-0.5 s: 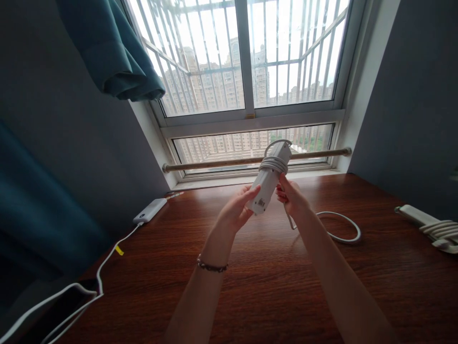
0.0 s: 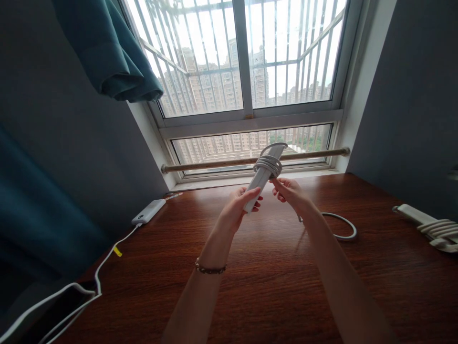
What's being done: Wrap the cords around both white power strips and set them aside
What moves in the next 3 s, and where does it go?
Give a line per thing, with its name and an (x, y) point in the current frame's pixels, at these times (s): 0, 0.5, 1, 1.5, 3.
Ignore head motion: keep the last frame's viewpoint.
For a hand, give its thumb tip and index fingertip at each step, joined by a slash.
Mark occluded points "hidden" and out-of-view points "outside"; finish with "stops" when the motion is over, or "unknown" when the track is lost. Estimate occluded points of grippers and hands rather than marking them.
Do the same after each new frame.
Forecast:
white power strip with blue sockets and cord: (265, 175) (259, 196) (268, 257) (268, 176) (269, 164)
left hand: (261, 187)/(260, 192) (247, 208)/(250, 192) (236, 248)/(254, 223) (248, 200)/(249, 183) (241, 197)/(235, 169)
right hand: (271, 179)/(272, 188) (274, 202)/(271, 203) (257, 241)/(258, 232) unknown

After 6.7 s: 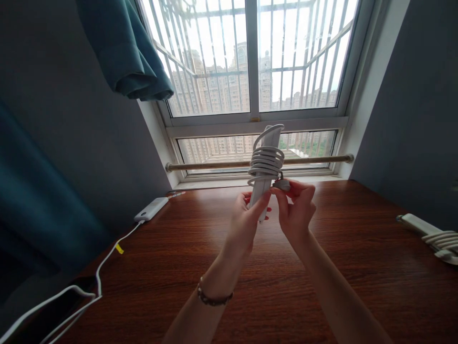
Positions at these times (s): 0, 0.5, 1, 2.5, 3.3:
white power strip with blue sockets and cord: (266, 170) (276, 182) (266, 183) (417, 250) (416, 250)
left hand: (270, 192)/(260, 194) (277, 194)/(277, 199) unknown
right hand: (276, 189)/(288, 183) (281, 181)/(301, 175) (268, 206)/(276, 196) (445, 283)/(457, 272) (435, 278)/outside

